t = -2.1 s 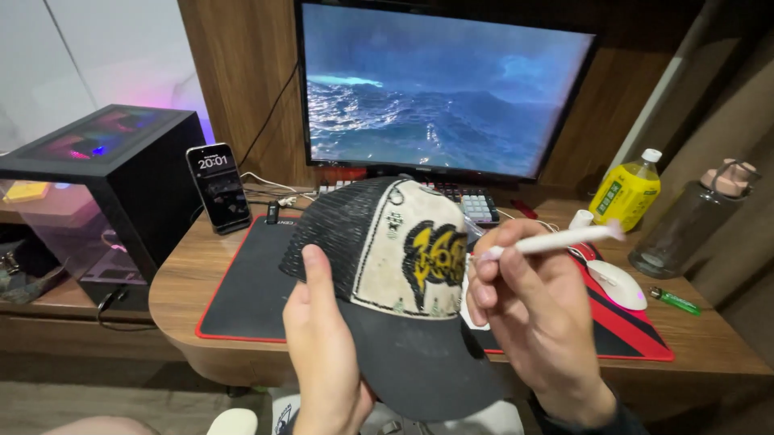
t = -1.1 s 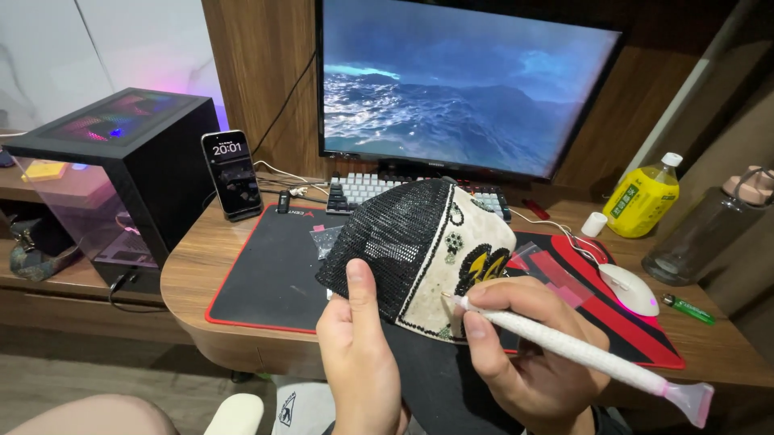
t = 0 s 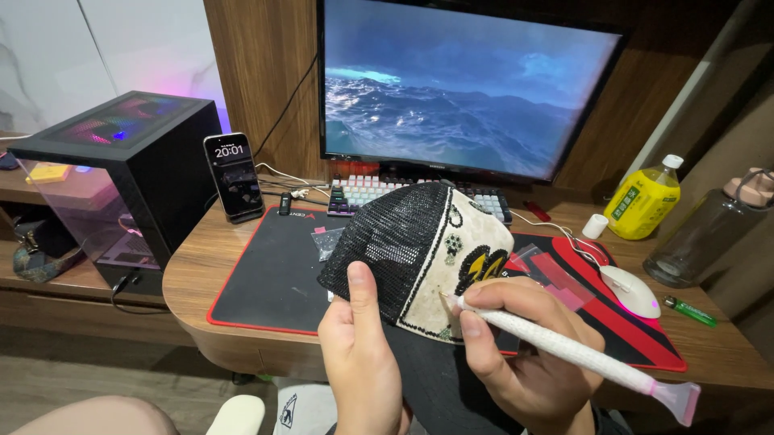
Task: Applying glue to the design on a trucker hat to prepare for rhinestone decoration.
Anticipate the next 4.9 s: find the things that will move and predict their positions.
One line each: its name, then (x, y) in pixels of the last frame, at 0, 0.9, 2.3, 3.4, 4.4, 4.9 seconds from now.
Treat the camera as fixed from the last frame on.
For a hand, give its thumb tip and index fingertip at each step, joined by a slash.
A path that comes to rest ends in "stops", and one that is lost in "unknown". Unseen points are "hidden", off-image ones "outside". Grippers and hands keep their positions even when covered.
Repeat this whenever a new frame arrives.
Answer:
black and cream trucker hat: (423, 290) (424, 299) (423, 297) (425, 295) (262, 200) (265, 203)
white rhinestone picker pen with pink end: (566, 348) (561, 297) (530, 271) (542, 264) (453, 244) (405, 237)
left hand: (353, 271)/(356, 336) (355, 257)/(369, 313) (358, 258)/(365, 315) (358, 256)/(359, 317) (188, 204)/(227, 220) (188, 199)/(226, 216)
right hand: (470, 308)/(476, 297) (475, 284)/(478, 275) (456, 272)/(458, 264) (472, 268)/(471, 262) (423, 256)/(422, 252) (385, 256)/(388, 261)

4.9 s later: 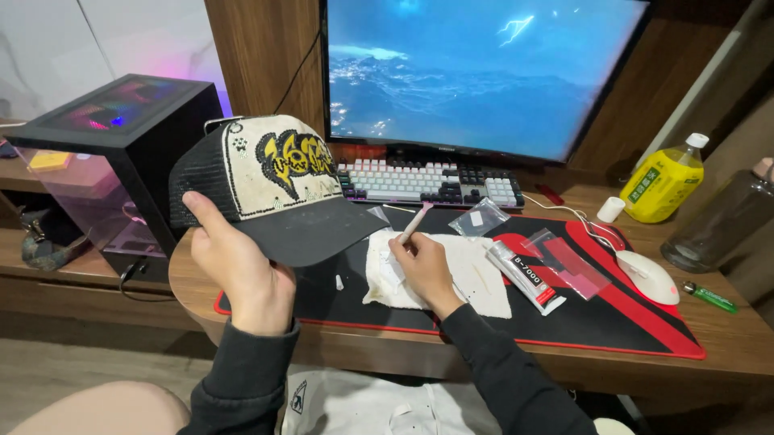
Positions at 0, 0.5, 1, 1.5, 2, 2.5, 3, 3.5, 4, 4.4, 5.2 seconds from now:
black and cream trucker hat: (269, 191) (272, 193) (309, 204) (403, 248) (438, 283) stops
white rhinestone picker pen with pink end: (414, 224) (410, 225) (493, 199) (558, 203) (585, 282) (591, 288) stops
left hand: (188, 188)/(228, 204) (192, 189)/(233, 205) (234, 197)/(270, 216) (331, 222)/(358, 266) (366, 250)/(370, 315) (369, 256)/(371, 320) (370, 257)/(374, 318) stops
right hand: (393, 242)/(396, 248) (390, 246)/(394, 251) (473, 201)/(463, 210) (530, 210)/(518, 226) (497, 269)/(496, 264) (497, 271)/(498, 266) (496, 272)/(496, 266) stops

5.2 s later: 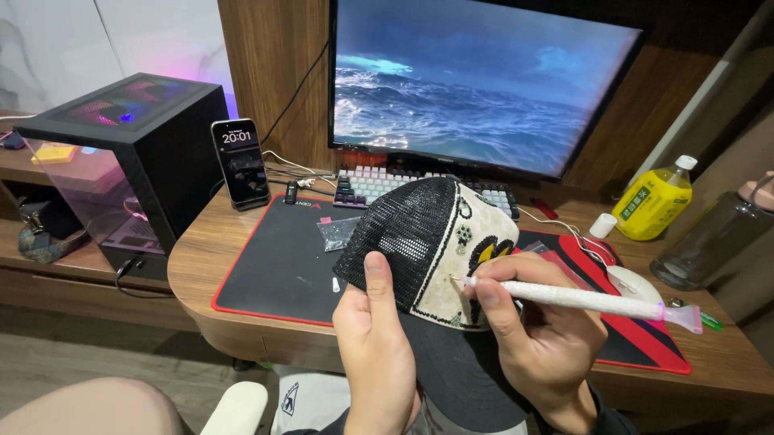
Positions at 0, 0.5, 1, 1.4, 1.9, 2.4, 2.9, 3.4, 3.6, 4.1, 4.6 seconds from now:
white rhinestone picker pen with pink end: (576, 298) (576, 298) (576, 298) (574, 297) (572, 295) (570, 294) (571, 276) (563, 276) (567, 267) (564, 237) (565, 228)
left hand: (370, 260)/(371, 323) (370, 261)/(371, 321) (370, 260)/(373, 320) (370, 260)/(373, 319) (370, 259)/(373, 319) (370, 258)/(373, 318) (368, 250)/(366, 310) (367, 247)/(375, 302) (367, 245)/(366, 304) (371, 241)/(374, 297) (365, 240)/(371, 293)
right hand: (485, 278)/(483, 275) (488, 277)/(482, 275) (487, 277)/(486, 273) (486, 278)/(484, 274) (486, 275)/(481, 276) (482, 274)/(476, 280) (494, 264)/(487, 265) (482, 265)/(480, 266) (498, 259)/(489, 257) (510, 234)/(503, 234) (516, 224)/(513, 224)

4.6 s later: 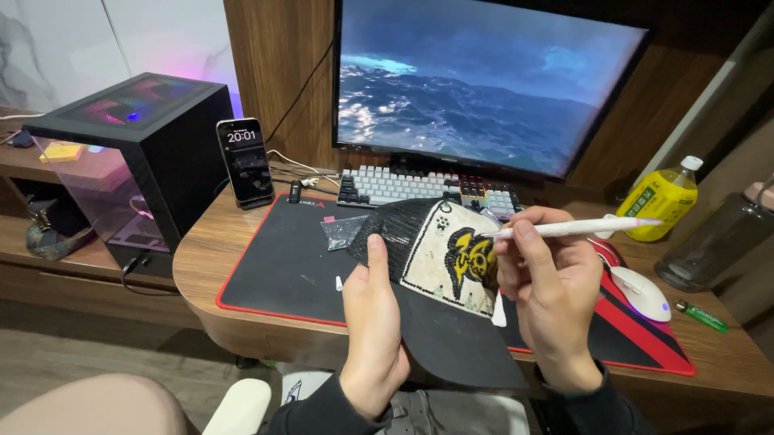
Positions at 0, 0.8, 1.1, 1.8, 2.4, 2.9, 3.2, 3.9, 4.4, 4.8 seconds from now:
black and cream trucker hat: (435, 280) (258, 187) (256, 186) (267, 189) (303, 201) (421, 265) (427, 273) stops
white rhinestone picker pen with pink end: (570, 227) (447, 231) (418, 231) (409, 232) (465, 225) (536, 254) (556, 268) (553, 276) stops
left hand: (370, 239)/(375, 290) (185, 195)/(219, 207) (173, 196)/(210, 207) (192, 186)/(227, 201) (233, 191)/(264, 215) (362, 228)/(361, 280) (368, 241)/(367, 300) stops
right hand: (521, 222)/(517, 223) (411, 239)/(413, 241) (394, 239)/(398, 244) (385, 247)/(390, 252) (441, 224)/(438, 233) (471, 244)/(467, 246) (482, 249)/(474, 257) (476, 253)/(469, 261) stops

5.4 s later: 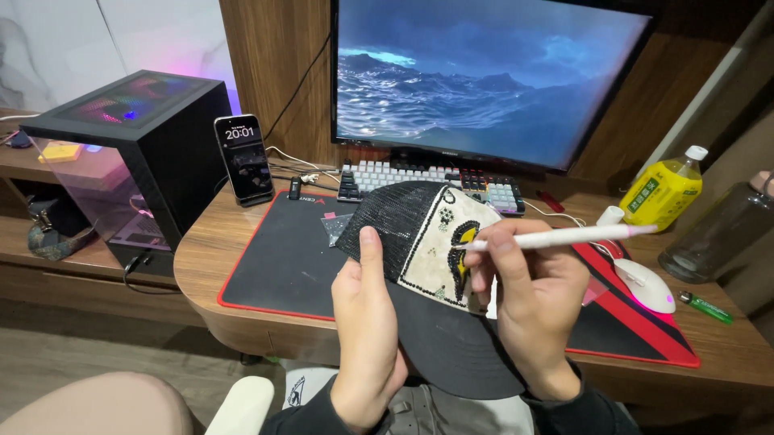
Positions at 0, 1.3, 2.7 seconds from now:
black and cream trucker hat: (429, 278) (357, 225) (233, 180)
white rhinestone picker pen with pink end: (556, 237) (519, 209) (415, 226)
left hand: (363, 232)/(361, 292) (299, 211)/(322, 233) (148, 192)/(198, 178)
right hand: (500, 232)/(486, 238) (487, 199)/(482, 204) (393, 237)/(395, 246)

